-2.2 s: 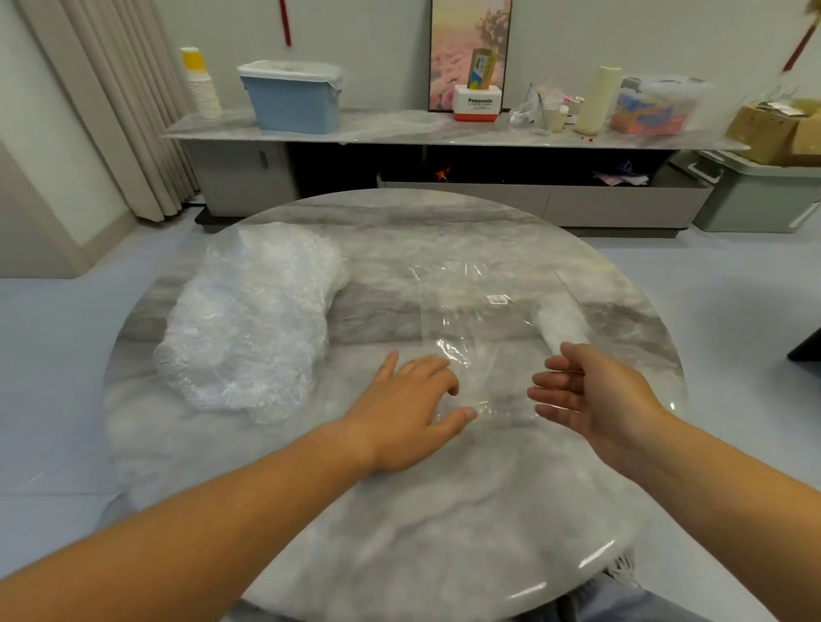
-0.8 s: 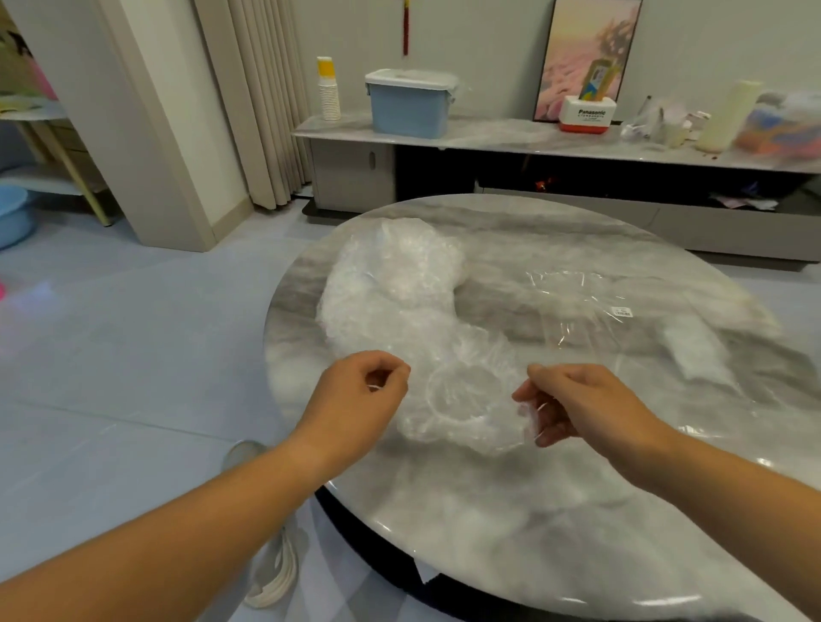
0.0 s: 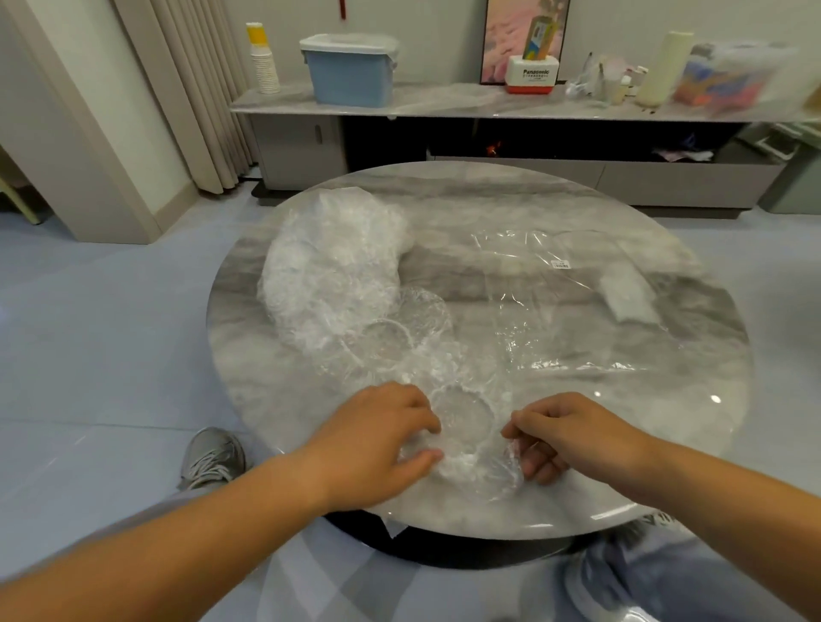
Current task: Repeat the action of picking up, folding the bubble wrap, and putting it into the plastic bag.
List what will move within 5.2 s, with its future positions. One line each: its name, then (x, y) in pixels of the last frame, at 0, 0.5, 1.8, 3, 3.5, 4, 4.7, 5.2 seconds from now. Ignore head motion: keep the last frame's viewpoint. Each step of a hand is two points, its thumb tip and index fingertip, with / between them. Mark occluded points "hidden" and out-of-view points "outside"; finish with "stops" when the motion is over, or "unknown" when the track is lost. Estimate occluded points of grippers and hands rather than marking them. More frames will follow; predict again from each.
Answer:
clear elastic-rimmed plastic wrap: (462, 430) (471, 424) (467, 429) (455, 448) (452, 442) (466, 451) (446, 452) (478, 444)
left hand: (444, 449)/(442, 424) (454, 462)/(446, 461) (450, 412)/(428, 348) (447, 430)/(424, 407) (424, 395)/(400, 401) (457, 419)/(422, 416) (450, 418)/(420, 424) (435, 418)/(458, 416)
right hand: (513, 418)/(506, 442) (493, 499)/(499, 462) (468, 389)/(485, 350) (496, 511)/(478, 464) (506, 497)/(486, 458) (513, 497)/(493, 455) (474, 497)/(461, 466) (501, 484)/(481, 454)

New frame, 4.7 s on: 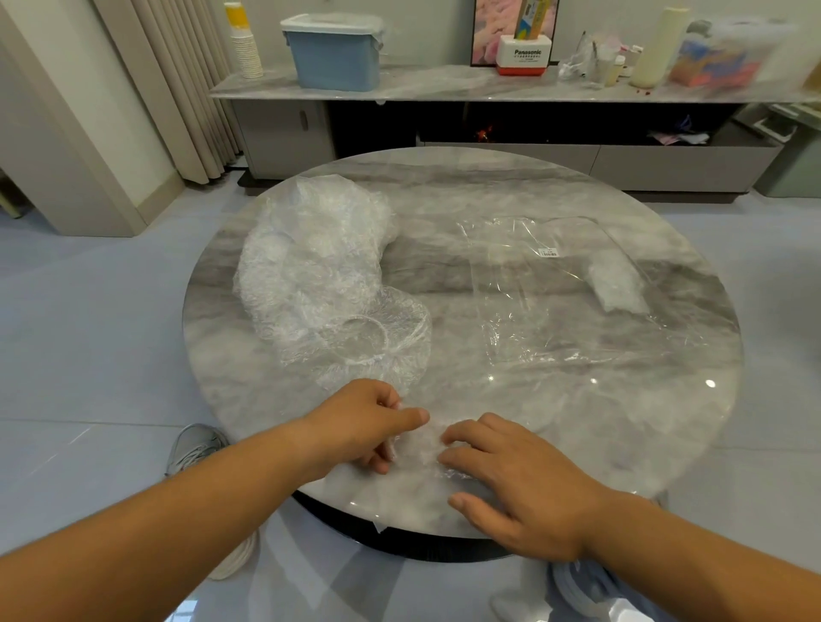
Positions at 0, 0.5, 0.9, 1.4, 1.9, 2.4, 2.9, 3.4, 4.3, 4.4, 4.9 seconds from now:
clear elastic-rimmed plastic wrap: (423, 449) (456, 440) (461, 437) (456, 444) (478, 437) (475, 446) (468, 436) (503, 372) (600, 360) (600, 366) (591, 335)
left hand: (429, 414)/(397, 420) (412, 414)/(437, 411) (436, 420)/(440, 407) (474, 427)/(446, 394) (489, 423)/(476, 407) (485, 441)/(493, 421) (485, 389)/(485, 412) (499, 366)/(513, 329) (583, 369)/(567, 374) (582, 372)/(564, 364) (588, 366)/(563, 307)
right hand: (451, 496)/(439, 463) (477, 482)/(458, 451) (485, 482)/(471, 466) (493, 486)/(479, 471) (500, 387)/(511, 368) (486, 413)/(492, 401) (508, 455)/(466, 438) (538, 355)/(516, 366) (653, 300)/(620, 349) (655, 306)/(618, 357) (659, 293)/(608, 334)

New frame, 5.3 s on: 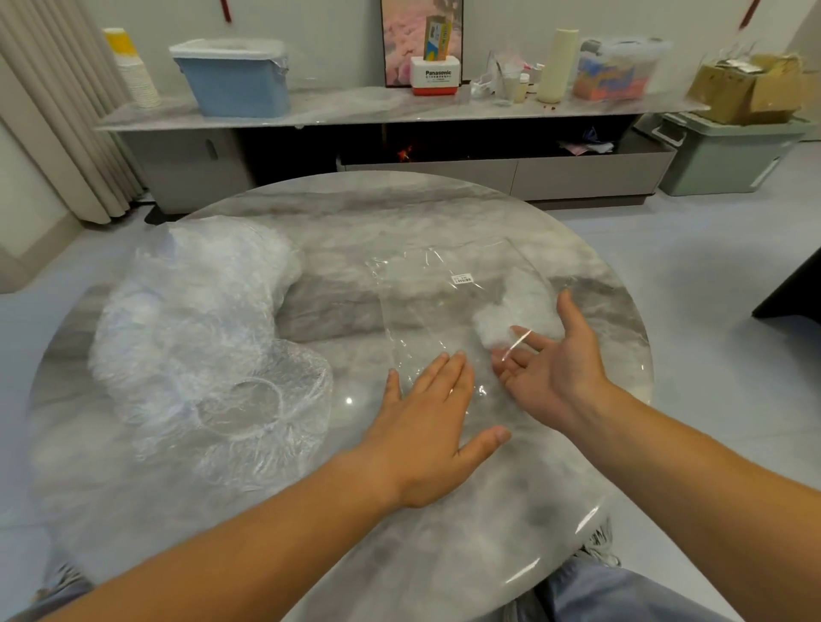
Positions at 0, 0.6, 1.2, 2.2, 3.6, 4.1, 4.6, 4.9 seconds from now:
clear elastic-rimmed plastic wrap: (254, 412) (254, 412) (254, 412) (291, 445) (303, 480) (320, 487) (317, 514) (303, 524)
left hand: (501, 429)/(470, 359) (493, 433)/(463, 365) (480, 439)/(471, 396) (241, 586)/(273, 532) (255, 487)/(239, 450) (287, 496)/(249, 412) (295, 501)/(267, 426) (273, 538)/(271, 455)
right hand: (558, 289)/(501, 327) (546, 288)/(495, 313) (561, 332)/(538, 364) (322, 537)/(349, 535) (321, 493)/(319, 487) (294, 457)/(323, 404) (310, 541)/(305, 530) (320, 580)/(316, 567)

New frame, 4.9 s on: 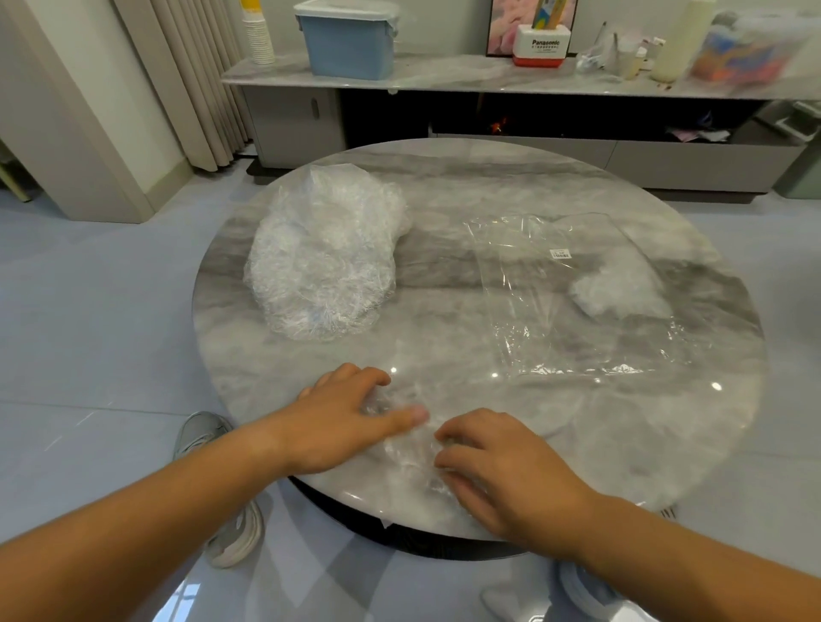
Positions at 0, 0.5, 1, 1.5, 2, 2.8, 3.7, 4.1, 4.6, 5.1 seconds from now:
clear elastic-rimmed plastic wrap: (418, 436) (420, 449) (407, 417) (451, 440) (460, 439) (461, 413) (476, 433) (457, 438) (460, 395) (562, 326)
left hand: (429, 424)/(399, 372) (397, 429)/(354, 423) (403, 406)/(381, 408) (429, 416)/(436, 403) (434, 416)/(446, 407) (449, 411)/(440, 400) (462, 440)/(487, 406) (455, 392)/(482, 419) (451, 397)/(462, 370) (556, 304)/(556, 287)
right hand: (446, 476)/(440, 467) (464, 489)/(454, 474) (431, 492)/(425, 454) (465, 488)/(445, 436) (480, 500)/(466, 468) (511, 430)/(501, 385) (511, 385)/(489, 392) (491, 471)/(472, 438) (527, 428)/(498, 387) (632, 280)/(584, 319)

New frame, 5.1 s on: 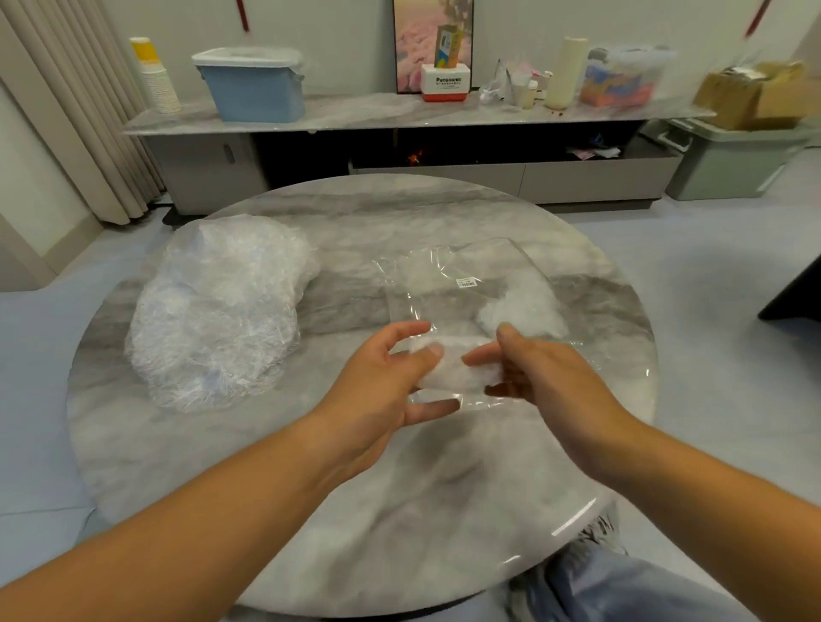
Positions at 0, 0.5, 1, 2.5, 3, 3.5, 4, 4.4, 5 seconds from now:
clear elastic-rimmed plastic wrap: (452, 365) (508, 364) (513, 381) (526, 319) hidden hidden hidden hidden hidden
clear elastic-rimmed plastic wrap: hidden hidden hidden hidden hidden (220, 352) (243, 402) (305, 473) (336, 459)
left hand: (437, 347)/(439, 327) (491, 407)/(479, 427) (484, 405)/(461, 347) (498, 444)/(473, 372) (421, 398)/(404, 386) (247, 411)/(240, 402) (248, 467)/(257, 420) (307, 556)/(319, 529) (328, 518)/(329, 518)
right hand: (498, 318)/(462, 360) (544, 333)/(515, 358) (553, 325)/(521, 377) (572, 289)/(533, 316) (466, 326)/(449, 366) (273, 350)/(271, 368) (313, 349)/(304, 381) (367, 498)/(376, 508) (360, 562)/(375, 512)

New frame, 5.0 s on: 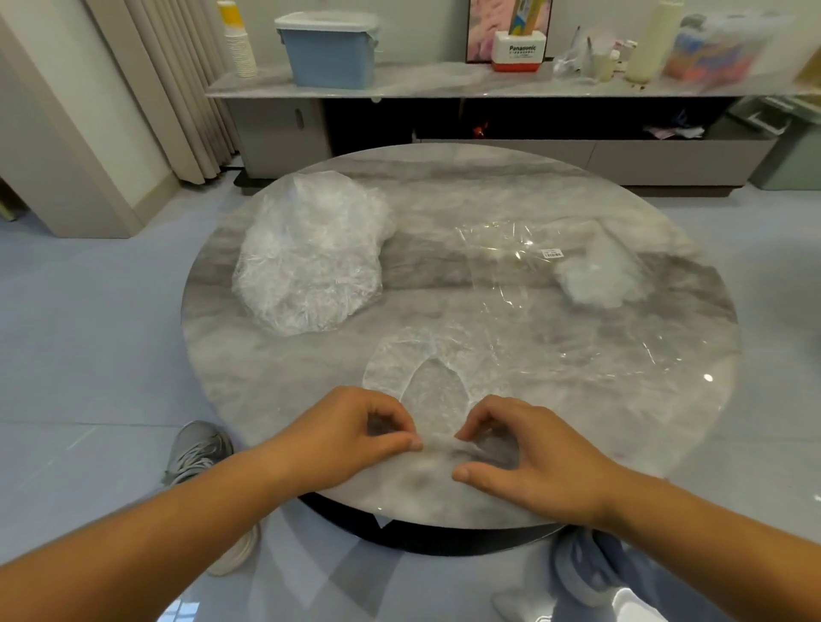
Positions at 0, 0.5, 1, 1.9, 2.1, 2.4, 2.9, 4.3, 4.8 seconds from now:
clear elastic-rimmed plastic wrap: (434, 387) (429, 405) (427, 405) (435, 411) (432, 410) (422, 424) (424, 440) (447, 435) (458, 436)
left hand: (419, 440)/(419, 440) (417, 405)/(402, 402) (435, 406)/(402, 347) (422, 406)/(382, 351) (431, 401)/(386, 340) (431, 430)/(398, 356) (410, 429)/(373, 415) (412, 395)/(431, 395) (446, 408)/(446, 392)
right hand: (457, 474)/(462, 440) (448, 404)/(453, 419) (454, 410)/(452, 411) (445, 359)/(442, 348) (438, 384)/(435, 382) (440, 450)/(438, 444) (457, 486)/(442, 459) (448, 489)/(434, 450) (467, 501)/(459, 478)

